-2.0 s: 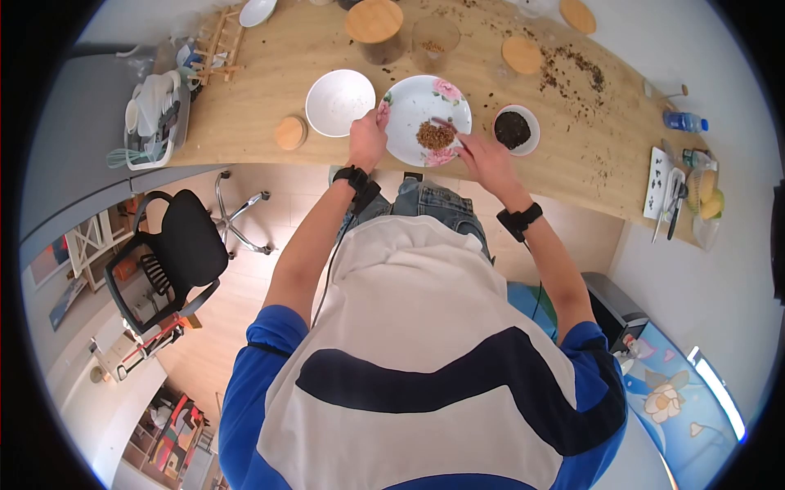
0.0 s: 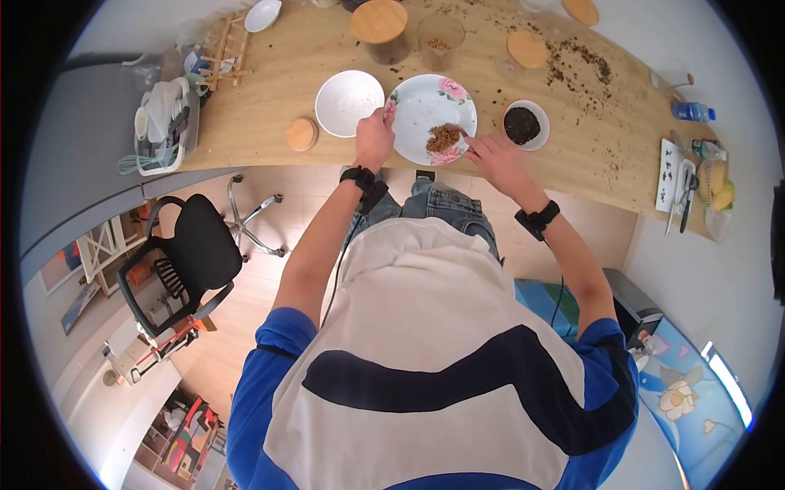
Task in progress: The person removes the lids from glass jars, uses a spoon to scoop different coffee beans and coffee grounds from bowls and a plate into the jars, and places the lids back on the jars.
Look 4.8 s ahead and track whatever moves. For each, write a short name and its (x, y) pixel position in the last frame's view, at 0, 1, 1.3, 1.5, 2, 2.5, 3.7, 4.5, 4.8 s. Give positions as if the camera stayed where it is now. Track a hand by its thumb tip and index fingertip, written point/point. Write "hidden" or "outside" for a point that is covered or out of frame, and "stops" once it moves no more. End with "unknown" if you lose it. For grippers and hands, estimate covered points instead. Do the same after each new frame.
red-brown wooden spoon: (465, 136) (457, 136) (462, 136) (464, 141) (473, 123) (469, 131) (436, 117) (475, 75) (470, 34)
right hand: (469, 154)/(470, 139) (466, 161)/(462, 145) (472, 157)/(471, 142) (472, 156)/(471, 141) (478, 145)/(478, 132) (475, 140)/(478, 131) (473, 109)/(459, 116) (519, 82)/(501, 85) (511, 40)/(495, 43)

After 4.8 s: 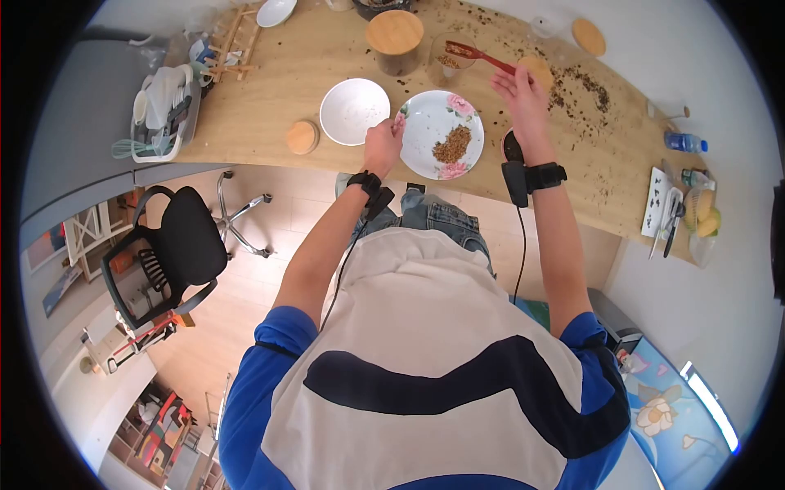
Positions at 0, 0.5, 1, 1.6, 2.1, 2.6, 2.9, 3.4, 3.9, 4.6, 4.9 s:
red-brown wooden spoon: (483, 56) (495, 118) (474, 135) (464, 147) (460, 161) (486, 136) (473, 149) (441, 132) (461, 133) (485, 56) (500, 91)
left hand: (404, 122)/(397, 131) (406, 118)/(399, 126) (402, 123)/(394, 125) (400, 122)/(393, 126) (401, 130)/(396, 129) (401, 143)/(397, 139) (405, 138)/(401, 134) (405, 137)/(399, 132) (401, 143)/(394, 138) stops
right hand: (522, 66)/(506, 67) (505, 131)/(509, 123) (477, 163)/(480, 149) (468, 169)/(469, 153) (458, 168)/(462, 154) (487, 146)/(492, 140) (496, 136)/(493, 144) (480, 128)/(464, 135) (500, 134)/(484, 138) (516, 68)/(507, 66) (520, 109)/(520, 101)

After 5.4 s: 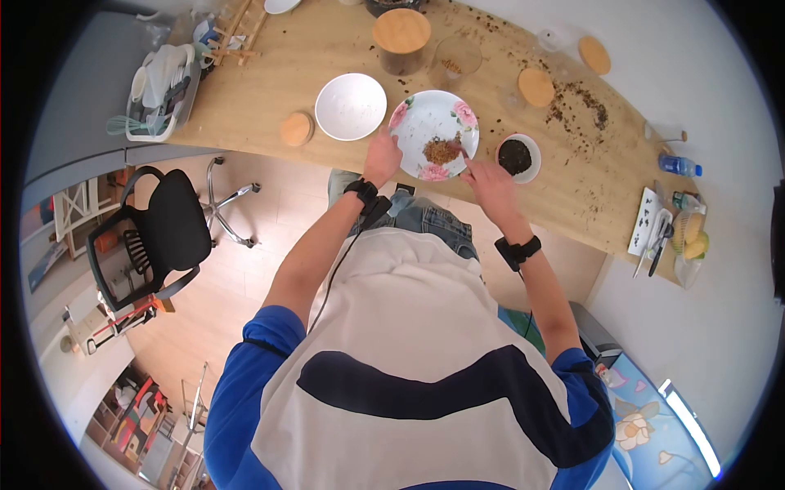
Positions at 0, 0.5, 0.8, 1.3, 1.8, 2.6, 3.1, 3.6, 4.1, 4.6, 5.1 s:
red-brown wooden spoon: (464, 153) (448, 150) (454, 155) (468, 151) (443, 169) (443, 171) (454, 164) (450, 166) (460, 159) (483, 151) (454, 157)
right hand: (465, 176)/(468, 161) (454, 178)/(457, 160) (456, 183)/(459, 165) (472, 175)/(475, 162) (453, 194)/(451, 177) (451, 200)/(450, 182) (459, 192)/(461, 173) (456, 192)/(457, 173) (468, 184)/(469, 169) (501, 156)/(500, 155) (483, 144)/(474, 154)

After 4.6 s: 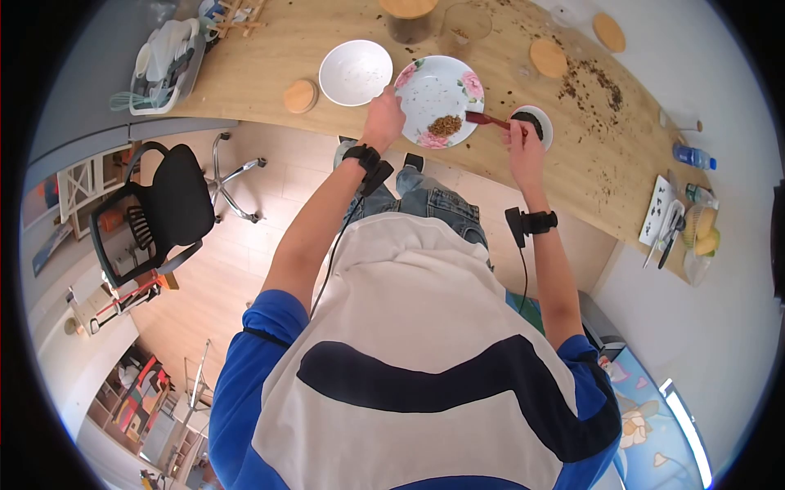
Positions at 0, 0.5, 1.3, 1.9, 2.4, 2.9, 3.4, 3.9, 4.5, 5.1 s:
red-brown wooden spoon: (493, 120) (462, 126) (449, 103) (495, 76) (506, 32) (477, 113) (468, 124) (470, 125) (475, 134) (465, 127)
left hand: (400, 98)/(394, 95) (401, 98)/(396, 94) (402, 104)/(398, 97) (396, 110)/(389, 108) (397, 111)/(392, 116) (399, 111)/(393, 112) (402, 110)/(395, 109) stops
right hand: (511, 125)/(510, 125) (493, 113)/(483, 124) (487, 109)/(470, 112) (536, 92)/(519, 91) (533, 50)/(526, 46) (483, 142)/(486, 126) (475, 155)/(478, 135) (473, 157)/(477, 136) (479, 155)/(484, 140) (492, 118)/(486, 126)

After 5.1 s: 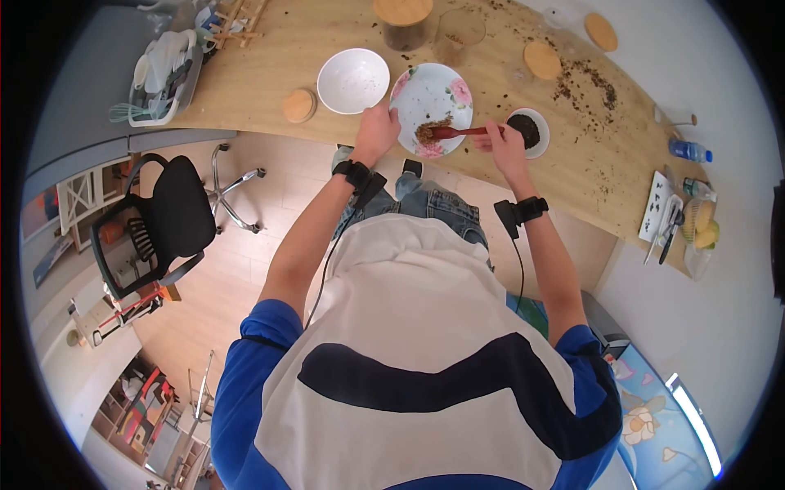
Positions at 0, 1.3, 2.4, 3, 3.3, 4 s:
red-brown wooden spoon: (461, 131) (456, 109) (501, 91) (471, 119) (468, 123) (490, 124)
right hand: (488, 122)/(482, 129) (498, 114)/(481, 117) (521, 109)/(522, 101) (477, 150)/(479, 131) (475, 155)/(477, 137) (490, 130)/(493, 128)

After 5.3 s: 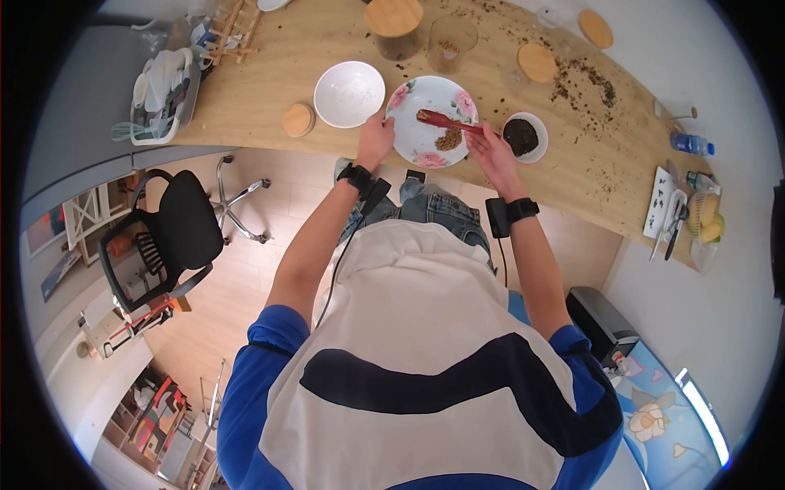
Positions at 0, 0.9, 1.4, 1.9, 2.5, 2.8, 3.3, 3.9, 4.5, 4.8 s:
white plate with pink flowers: (432, 122) (434, 114) (434, 114) (416, 123) (420, 124) (419, 127) (418, 128) (424, 124) stops
red-brown wooden spoon: (450, 122) (476, 86) (488, 44) (464, 125) (462, 137) (462, 134) (454, 134) (447, 144) (460, 129) (463, 131)
left hand: (391, 119)/(390, 119) (413, 52)/(436, 50) (408, 54)/(414, 65) (395, 133)/(394, 145) (396, 136)/(403, 137) (396, 137)/(404, 138) (396, 136)/(403, 139) (394, 135)/(398, 133) (395, 129)/(394, 131) (395, 127)/(392, 127)
right hand: (488, 125)/(476, 127) (518, 94)/(502, 94) (508, 59)/(507, 55) (471, 147)/(471, 133) (466, 148)/(465, 134) (466, 149)/(466, 137) (460, 151)/(459, 137) (456, 169)/(455, 152) (467, 157)/(466, 141) (470, 156)/(470, 143)

